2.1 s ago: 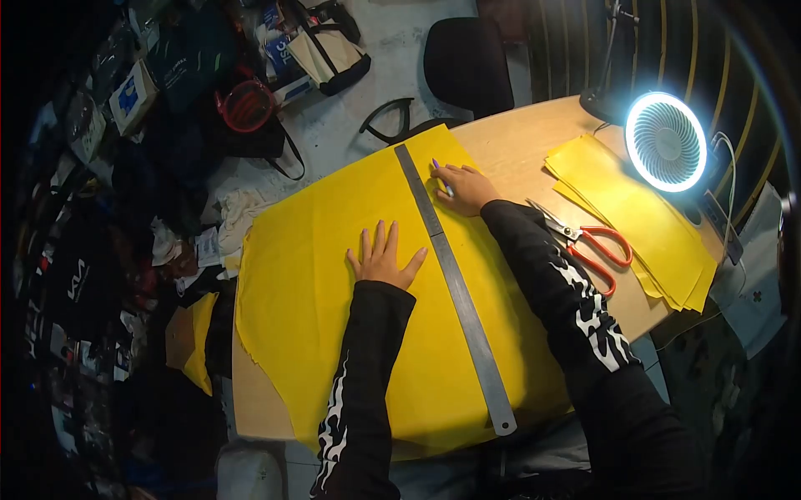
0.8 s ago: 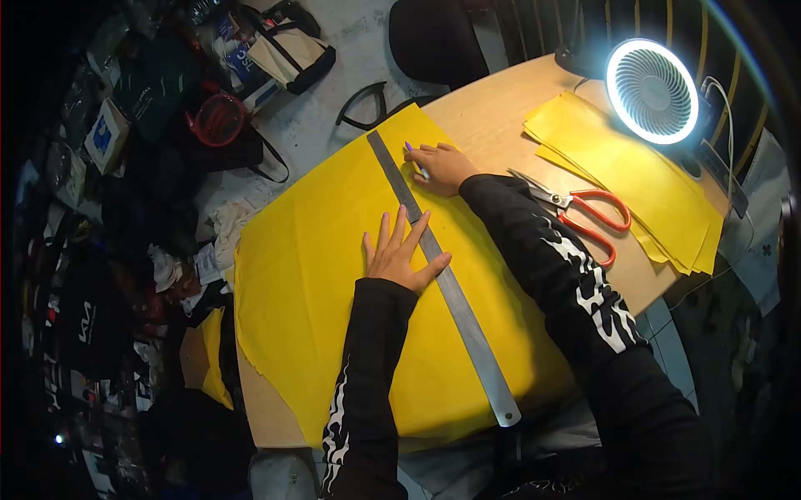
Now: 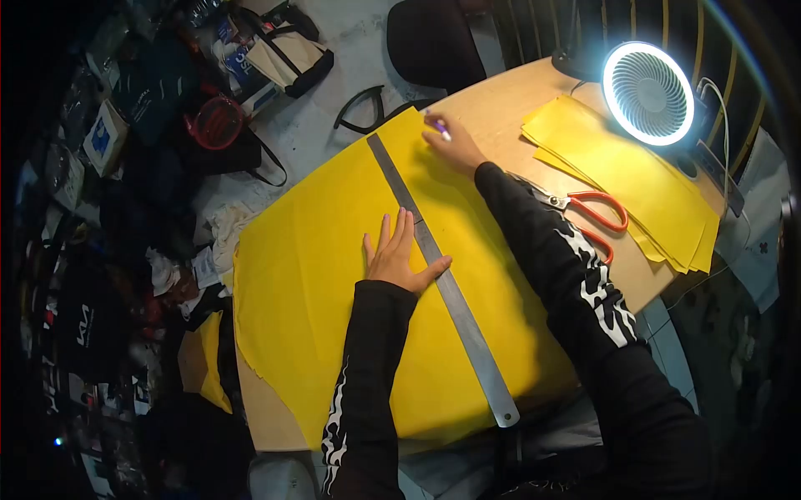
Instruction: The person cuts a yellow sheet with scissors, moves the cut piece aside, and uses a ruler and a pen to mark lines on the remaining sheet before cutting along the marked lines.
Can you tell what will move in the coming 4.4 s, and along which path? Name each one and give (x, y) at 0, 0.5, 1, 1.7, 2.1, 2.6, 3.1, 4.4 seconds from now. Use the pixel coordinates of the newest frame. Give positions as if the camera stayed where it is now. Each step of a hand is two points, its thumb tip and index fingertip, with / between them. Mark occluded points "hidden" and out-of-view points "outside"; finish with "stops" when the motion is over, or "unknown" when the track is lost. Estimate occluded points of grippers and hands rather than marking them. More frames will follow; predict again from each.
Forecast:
long steel ruler: (443, 275) (438, 272) (423, 275) (431, 273) (439, 271) (445, 271) (450, 265) (450, 265)
left hand: (447, 263)/(404, 214) (443, 264)/(413, 216) (427, 263)/(404, 217) (412, 275)/(399, 222) (424, 275)/(406, 220) (439, 273)/(410, 218) (440, 271)/(410, 217) unknown
right hand: (424, 132)/(427, 116) outside outside outside outside outside outside outside

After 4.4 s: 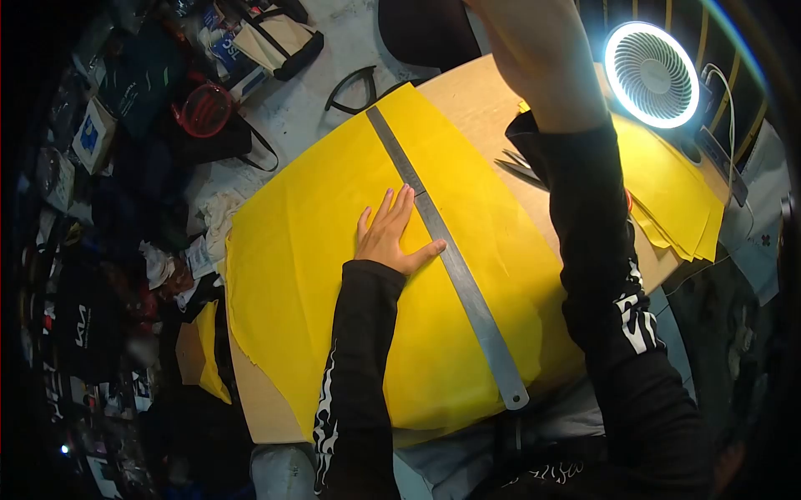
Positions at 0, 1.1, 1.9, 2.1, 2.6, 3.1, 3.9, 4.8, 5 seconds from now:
purple pen with white cap: hidden hidden hidden hidden hidden hidden hidden outside (393, 51)
right hand: outside outside outside outside outside outside outside outside (386, 32)/(371, 58)

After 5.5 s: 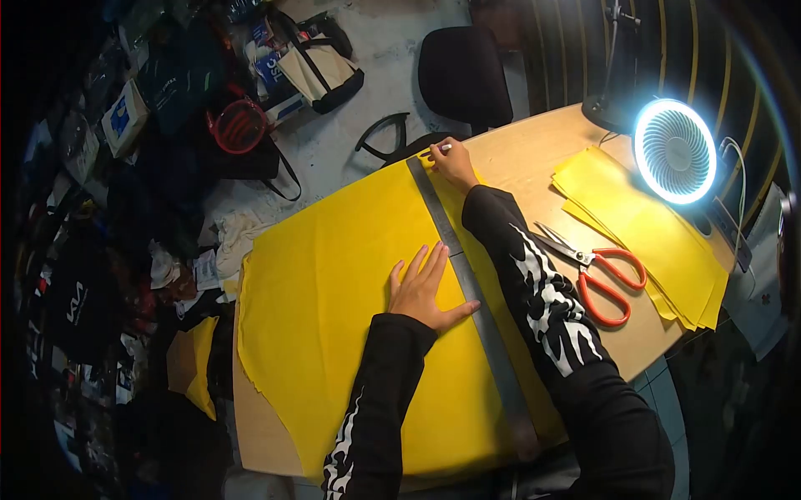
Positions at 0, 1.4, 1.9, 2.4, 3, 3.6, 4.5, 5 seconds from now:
purple pen with white cap: (437, 151) (448, 181) (528, 318) (577, 433) (583, 449) (590, 441) (537, 361) (454, 221)
right hand: (430, 145)/(434, 150) (443, 178)/(449, 181) (528, 324)/(528, 321) (580, 444)/(588, 434) (585, 458)/(588, 446) (586, 450)/(591, 441) (528, 358)/(545, 358) (440, 218)/(456, 225)

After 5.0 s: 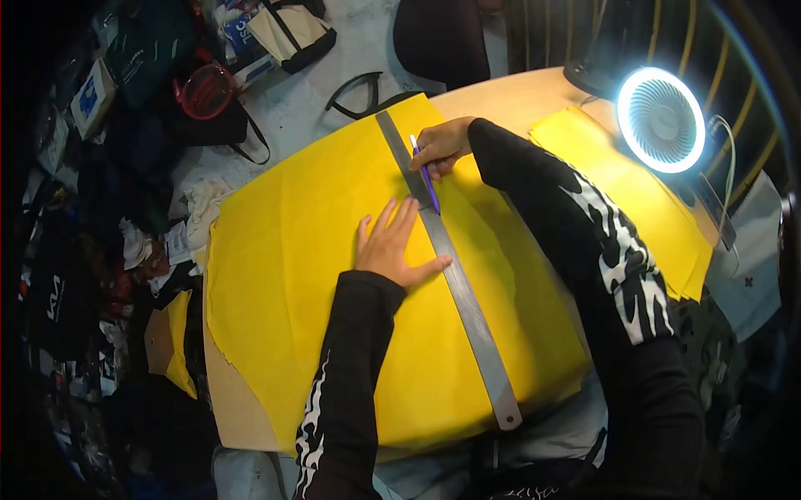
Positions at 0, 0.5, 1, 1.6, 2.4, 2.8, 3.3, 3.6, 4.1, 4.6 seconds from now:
purple pen with white cap: (425, 174) (404, 115) (399, 101) (406, 92) (405, 94) (404, 96) (412, 122) (433, 166) (470, 225) (474, 211)
red-handled scissors: (577, 223) (577, 223) (577, 223) (577, 223) (577, 223) (577, 223) (577, 223) (636, 316) (637, 368) hidden
right hand: (410, 171)/(428, 178) (393, 105)/(410, 118) (386, 84)/(400, 97) (400, 77)/(407, 89) (403, 87)/(403, 95) (400, 92)/(400, 98) (408, 120)/(410, 124) (428, 172)/(433, 168) (472, 236)/(471, 226) (475, 217)/(472, 214)

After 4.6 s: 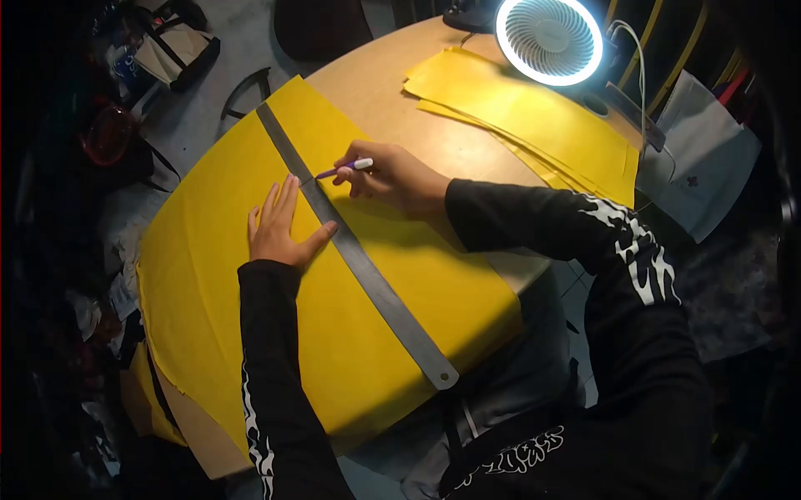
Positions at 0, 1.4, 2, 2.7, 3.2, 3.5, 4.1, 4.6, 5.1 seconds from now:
purple pen with white cap: (343, 169) (343, 169) (342, 171) (364, 194) (451, 285) (476, 308) (489, 318) (433, 279) (293, 140)
right hand: (344, 174)/(344, 173) (342, 173)/(343, 173) (341, 172)/(343, 174) (367, 206)/(366, 200) (464, 300)/(458, 285) (490, 319)/(479, 308) (499, 328)/(489, 321) (428, 266)/(441, 279) (274, 133)/(294, 141)

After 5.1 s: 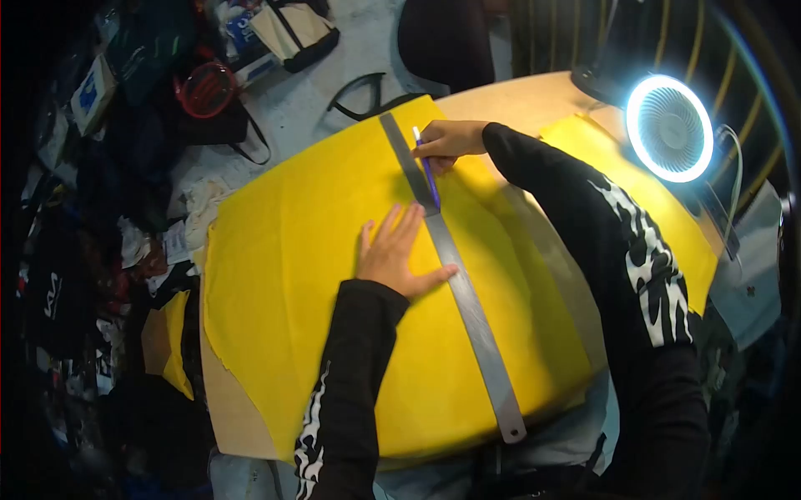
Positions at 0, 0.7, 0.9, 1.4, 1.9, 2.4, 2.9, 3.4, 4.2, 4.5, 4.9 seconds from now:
purple pen with white cap: (427, 167) (404, 92) (403, 90) (438, 162) (550, 378) (573, 415) (555, 368) (440, 170) (432, 91) (494, 206) (508, 290)
right hand: (409, 153)/(426, 168) (396, 75)/(407, 84) (396, 79)/(405, 86) (438, 172)/(440, 163) (555, 400)/(554, 386) (577, 418)/(573, 414) (552, 363)/(561, 367) (426, 151)/(444, 168) (432, 74)/(434, 89) (484, 174)/(491, 197) (499, 274)/(510, 293)

